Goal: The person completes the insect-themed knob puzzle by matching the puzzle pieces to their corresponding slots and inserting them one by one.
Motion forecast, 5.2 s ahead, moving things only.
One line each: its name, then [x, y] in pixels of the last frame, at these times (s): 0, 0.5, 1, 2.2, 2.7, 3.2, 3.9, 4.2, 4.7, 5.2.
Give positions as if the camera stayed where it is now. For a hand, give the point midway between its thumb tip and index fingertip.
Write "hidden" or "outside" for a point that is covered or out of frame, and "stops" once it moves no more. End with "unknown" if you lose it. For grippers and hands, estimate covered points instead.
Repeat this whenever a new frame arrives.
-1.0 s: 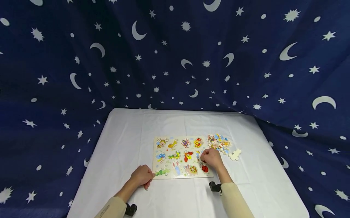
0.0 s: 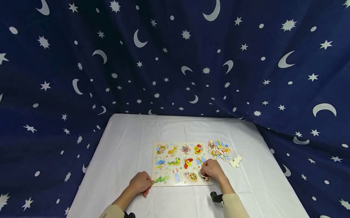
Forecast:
bee puzzle piece with blue wings: [217, 153] [217, 153] [217, 153] [217, 153] [215, 154] [213, 157] [213, 156] [210, 156] [201, 155] [191, 152]
right hand: [209, 173] [209, 176] [209, 178] [215, 164] [222, 157] [222, 159] [221, 159] [217, 157] [207, 156] [198, 154]

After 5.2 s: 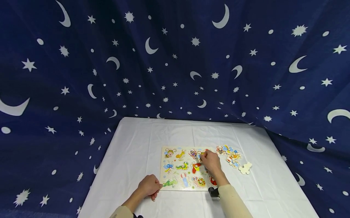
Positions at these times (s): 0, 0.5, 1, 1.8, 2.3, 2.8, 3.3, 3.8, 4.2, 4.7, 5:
bee puzzle piece with blue wings: [200, 156] [192, 155] [184, 155] [173, 156] [169, 155] stops
right hand: [207, 159] [200, 157] [191, 157] [180, 157] [175, 156] [174, 156] stops

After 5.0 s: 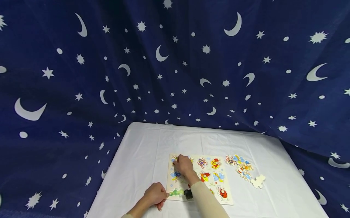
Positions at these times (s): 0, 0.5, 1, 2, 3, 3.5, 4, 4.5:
striped spider puzzle piece: [230, 160] [230, 160] [230, 160] hidden [226, 160] [224, 157] [220, 155] [217, 155]
right hand: [179, 164] [187, 160] [204, 159] [229, 159] [234, 163] [233, 159] [225, 155] [223, 155]

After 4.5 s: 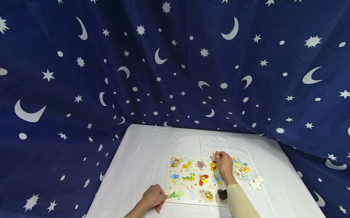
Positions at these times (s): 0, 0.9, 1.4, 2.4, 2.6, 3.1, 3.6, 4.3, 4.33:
striped spider puzzle piece: [216, 157] [205, 161] [200, 163] stops
right hand: [222, 157] [212, 162] [207, 164] [204, 166] [204, 166] [205, 166] [205, 166] [220, 162] [221, 162]

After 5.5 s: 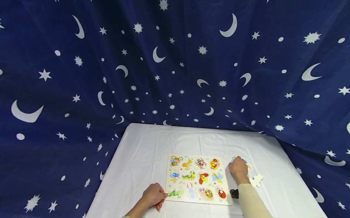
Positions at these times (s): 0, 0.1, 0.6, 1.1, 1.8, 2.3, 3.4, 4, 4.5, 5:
blue dragonfly puzzle piece: [234, 159] [233, 159] [231, 161] [228, 161] [221, 169] [218, 173] [215, 177] stops
right hand: [241, 165] [242, 165] [243, 166] [236, 166] [230, 173] [227, 176] [224, 180] [223, 178] [231, 175] [242, 176]

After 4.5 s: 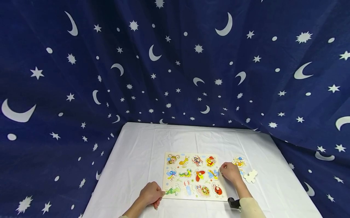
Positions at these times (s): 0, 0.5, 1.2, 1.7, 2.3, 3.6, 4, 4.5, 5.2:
red-and-white striped insect puzzle piece: hidden hidden [235, 167] [235, 168] [231, 168] [213, 173] [210, 175] [205, 178] [191, 185]
right hand: [227, 172] [237, 173] [245, 174] [245, 173] [239, 172] [219, 175] [216, 177] [211, 180] [197, 189]

